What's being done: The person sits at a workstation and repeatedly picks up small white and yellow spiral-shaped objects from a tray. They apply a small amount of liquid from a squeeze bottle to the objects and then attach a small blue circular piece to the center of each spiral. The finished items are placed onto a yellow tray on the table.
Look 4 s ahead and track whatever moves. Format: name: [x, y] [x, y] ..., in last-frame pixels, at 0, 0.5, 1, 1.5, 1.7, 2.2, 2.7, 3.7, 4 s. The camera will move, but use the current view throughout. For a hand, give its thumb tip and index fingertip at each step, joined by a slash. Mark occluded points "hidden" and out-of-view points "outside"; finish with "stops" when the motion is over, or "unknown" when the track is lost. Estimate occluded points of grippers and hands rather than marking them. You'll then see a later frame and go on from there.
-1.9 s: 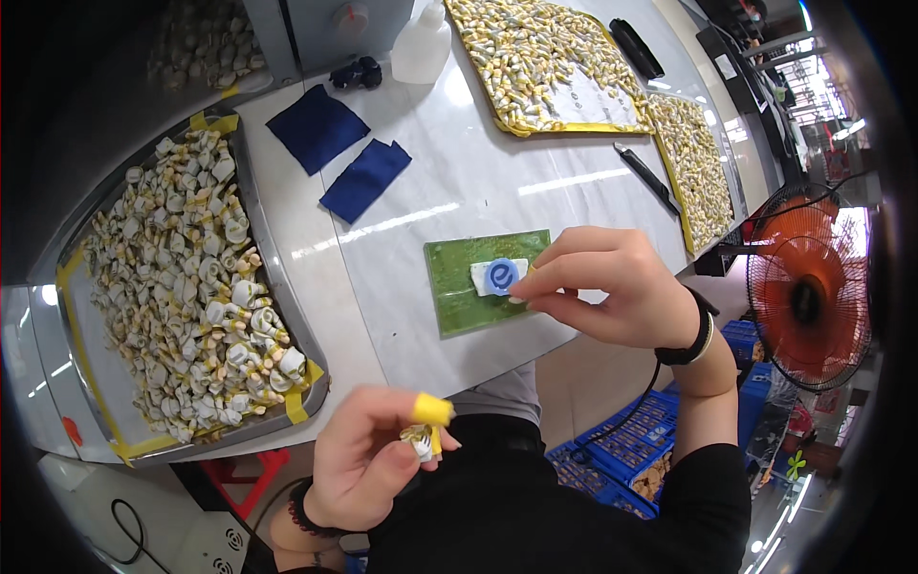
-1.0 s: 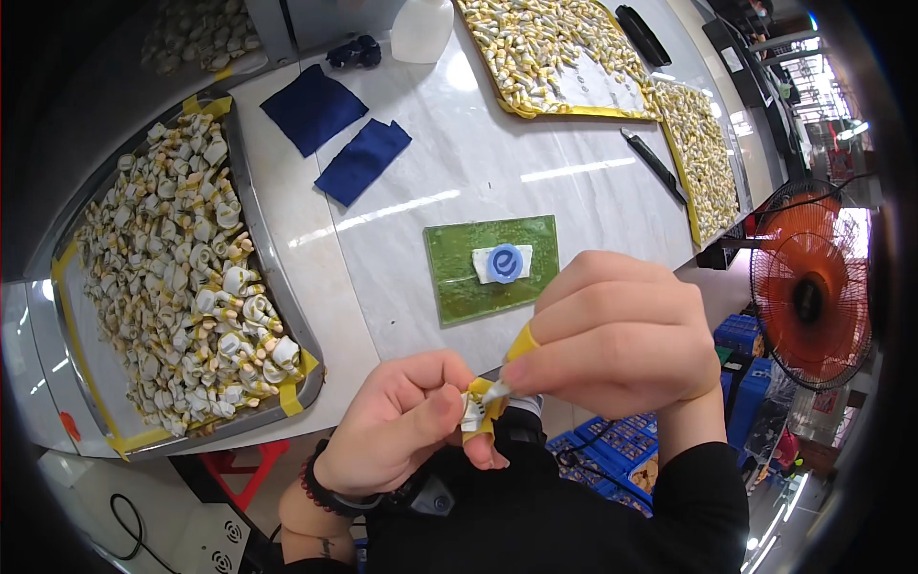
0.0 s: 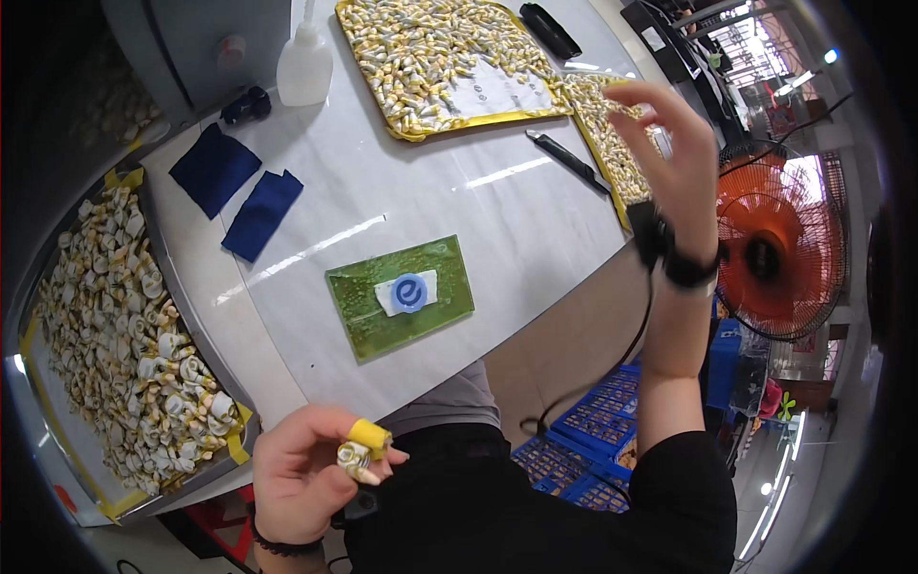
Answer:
white and yellow figurine body: [353, 458] [367, 486] [373, 479] [357, 456] [371, 465] [393, 482] [385, 457] hidden hidden
small white and yellow figurine limb: [369, 478] [386, 504] [396, 498] [389, 458] [404, 470] [426, 488] [412, 485] hidden hidden
small white and yellow figurine limb: hidden hidden hidden hidden [410, 440] [398, 470] [402, 460] hidden hidden
left hand: [346, 476]/[368, 429] [357, 515]/[382, 459] [374, 510]/[383, 452] [387, 473]/[341, 435] [399, 478]/[350, 451] [423, 489]/[376, 474] [414, 460]/[364, 431] [85, 162]/[77, 131] [79, 148]/[75, 109]
right hand: [614, 131]/[612, 108] [617, 114]/[616, 108] [471, 287]/[450, 279] [453, 321]/[433, 314] [436, 414]/[424, 410] [408, 461]/[412, 459] [422, 459]/[413, 450] [497, 398]/[492, 372] [576, 301]/[581, 280]

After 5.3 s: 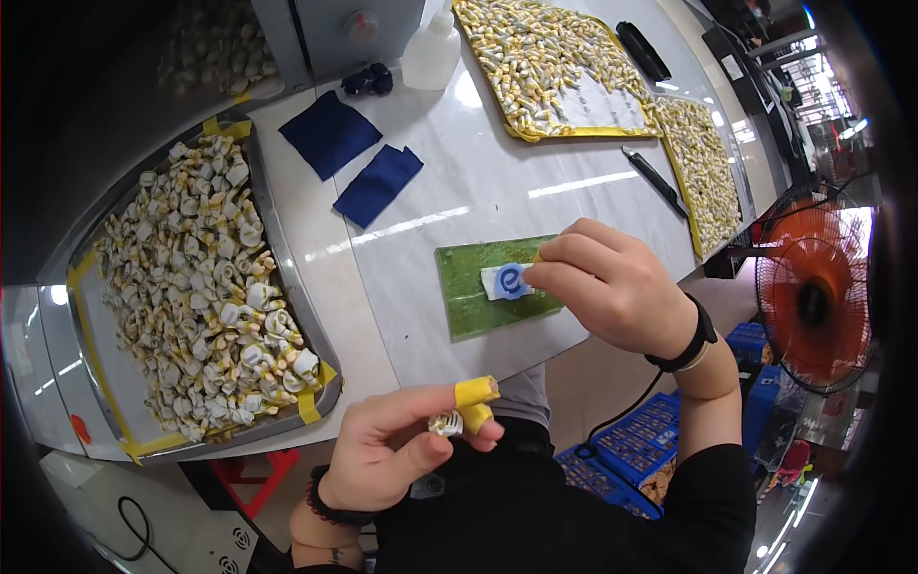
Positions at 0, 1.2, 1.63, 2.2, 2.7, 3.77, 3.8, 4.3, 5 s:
white and yellow figurine body: [446, 423] [487, 433] [453, 445] [435, 443] [429, 445] [493, 442] [493, 445] [500, 450] [493, 424]
small white and yellow figurine limb: [525, 268] hidden [470, 456] [453, 452] [447, 455] [523, 449] [522, 451] [532, 459] [511, 453]
left hand: [442, 443]/[468, 386] [471, 429]/[480, 415] [441, 473]/[448, 425] [422, 467]/[435, 423] [421, 467]/[430, 423] [511, 450]/[499, 439] [511, 453]/[494, 437] [521, 463]/[490, 435] [527, 443]/[487, 401]
right hand: [562, 292]/[543, 274] [535, 402]/[524, 384] [690, 147]/[689, 136] [695, 155]/[693, 151] [561, 296]/[538, 281] [513, 421]/[519, 415] [514, 421]/[520, 415] [522, 426]/[534, 422] [526, 431]/[525, 419]

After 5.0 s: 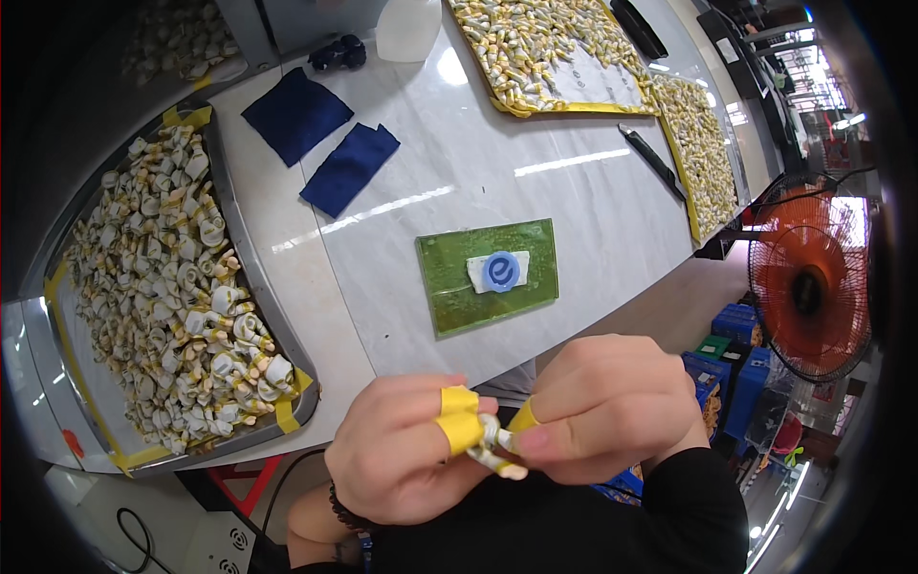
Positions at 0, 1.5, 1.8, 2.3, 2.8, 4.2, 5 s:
white and yellow figurine body: [485, 435] [503, 459] [468, 466] hidden hidden hidden hidden
white and yellow figurine body: hidden hidden hidden hidden hidden [423, 417] [466, 413]
small white and yellow figurine limb: [505, 466] [516, 470] [487, 477] hidden hidden hidden hidden
small white and yellow figurine limb: [508, 441] [528, 484] [494, 489] hidden hidden hidden hidden
small white and yellow figurine limb: hidden hidden hidden hidden hidden [529, 271] [506, 385]
left hand: [522, 453]/[477, 412] [514, 474]/[497, 443] [456, 477]/[443, 446] [130, 95]/[127, 64] [77, 151]/[74, 118] [425, 448]/[427, 384] [438, 409]/[474, 397]
right hand: [521, 443]/[521, 435] [516, 476]/[527, 455] [515, 478]/[519, 457] [575, 407]/[594, 380] [677, 153]/[684, 141] [552, 281]/[544, 269] [534, 356]/[527, 357]

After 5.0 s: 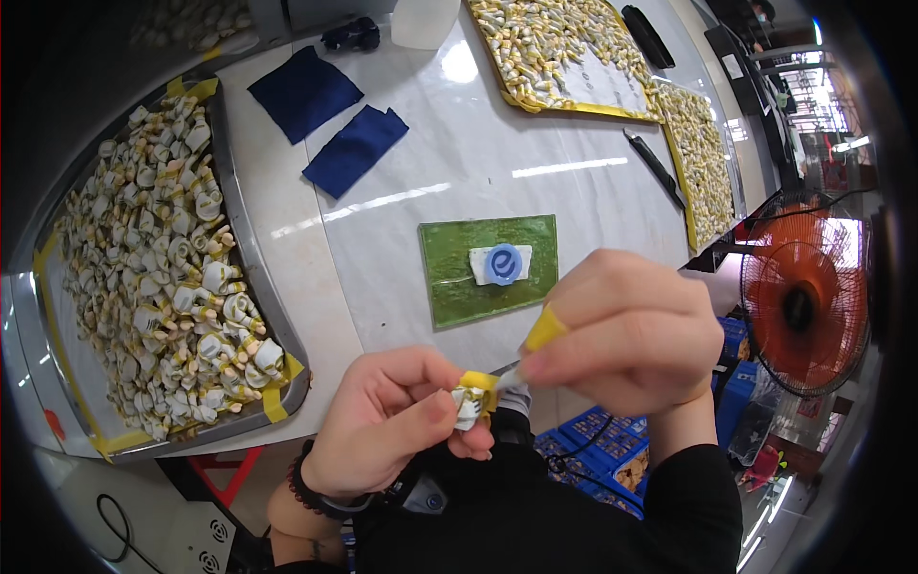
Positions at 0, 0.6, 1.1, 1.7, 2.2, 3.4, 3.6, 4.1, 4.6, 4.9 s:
white and yellow figurine body: [466, 406] [490, 430] [491, 432] [493, 437] [491, 444] [490, 448] [484, 446] [422, 449] [409, 454] [411, 449]
small white and yellow figurine limb: [511, 377] [497, 411] [520, 444] [524, 449] [520, 459] [516, 458] [503, 457] [440, 467] [434, 470] [443, 463]
left hand: [438, 401]/[473, 391] [471, 406]/[492, 416] [504, 460]/[476, 421] [516, 459]/[482, 416] [501, 471]/[481, 453] [500, 479]/[471, 451] [501, 471]/[465, 414] [428, 471]/[421, 404] [422, 485]/[414, 411] [424, 478]/[397, 405]
right hand: [539, 350]/[535, 349] [537, 410]/[527, 389] [544, 425]/[557, 428] [547, 433]/[561, 437] [551, 442]/[558, 437] [548, 441]/[552, 434] [558, 440]/[554, 436] [692, 160]/[691, 151] [700, 149]/[702, 143] [613, 250]/[587, 222]

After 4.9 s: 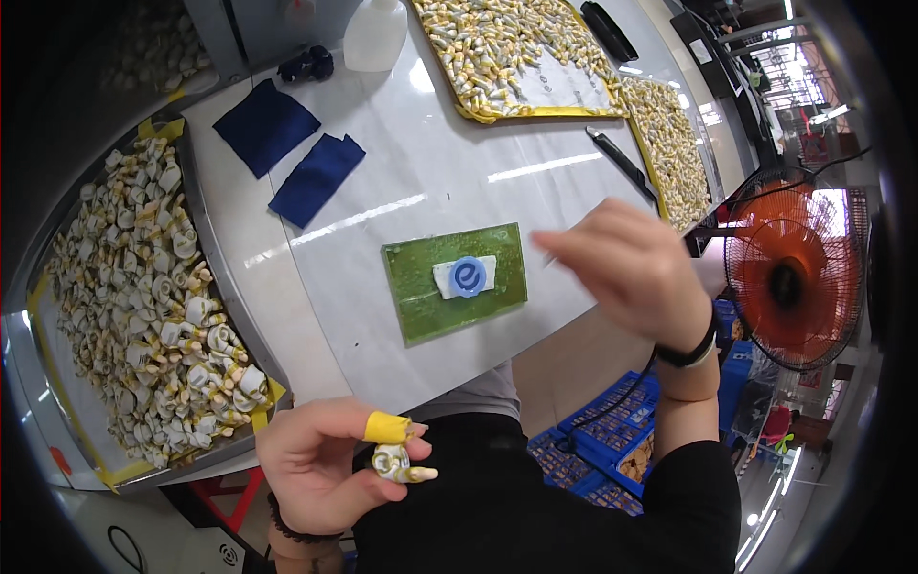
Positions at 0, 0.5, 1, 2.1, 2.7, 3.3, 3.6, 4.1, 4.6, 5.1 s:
translucent squeeze bottle: [374, 34] [374, 34] [374, 34] [374, 34] [374, 34] [374, 34] [374, 34] [374, 34] [425, 25] [569, 291]
white and yellow figurine body: [390, 462] [381, 466] [385, 464] [443, 472] [452, 476] [438, 459] [452, 466] [180, 435] hidden hidden
small white and yellow figurine limb: [422, 474] [414, 477] [418, 475] [480, 481] [487, 492] [438, 475] [458, 477] [200, 447] hidden hidden
small white and yellow figurine limb: hidden hidden hidden [468, 457] [467, 466] [457, 483] [477, 493] hidden hidden hidden
left hand: [402, 489]/[376, 421] [390, 489]/[368, 421] [392, 491]/[360, 419] [464, 483]/[441, 456] [470, 488]/[441, 466] [445, 480]/[434, 430] [463, 488]/[453, 452] [206, 465]/[172, 429] [142, 135]/[146, 87] [149, 80]/[151, 52]
right hand: [583, 253]/[553, 228] [531, 301]/[498, 275] [522, 290]/[496, 273] [491, 441]/[488, 439] [488, 458]/[488, 450] [470, 483]/[467, 450] [471, 497]/[473, 469] [569, 329]/[568, 195] [420, 55]/[448, 28] [563, 316]/[566, 278]

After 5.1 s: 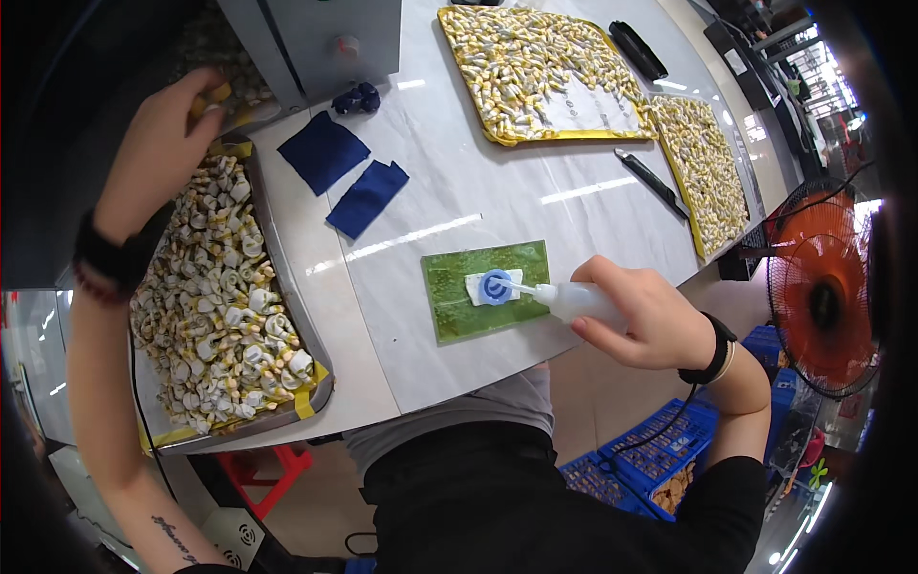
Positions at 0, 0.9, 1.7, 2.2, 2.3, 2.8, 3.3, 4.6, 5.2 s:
translucent squeeze bottle: [585, 303] [603, 311] [593, 273] [422, 82] stops
white and yellow figurine body: hidden [359, 482] [327, 460] [305, 452] [300, 447] [358, 439] [381, 432] [462, 432] [461, 440]
small white and yellow figurine limb: hidden hidden hidden hidden hidden [519, 116] [511, 291] [453, 412] [489, 454]
left hand: [216, 112]/[214, 87] [366, 530]/[397, 469] [312, 492]/[350, 430] [290, 467]/[321, 427] [289, 460]/[317, 424] [358, 466]/[373, 408] [374, 459]/[388, 405] [438, 421]/[471, 413] [463, 462]/[465, 411]
right hand: [580, 327]/[584, 291] [592, 334]/[607, 300] [589, 295]/[596, 261] [441, 100]/[450, 66] [474, 96]/[472, 68] [537, 117]/[535, 107] [548, 292]/[527, 278] [481, 410]/[468, 408] [706, 164]/[703, 135]

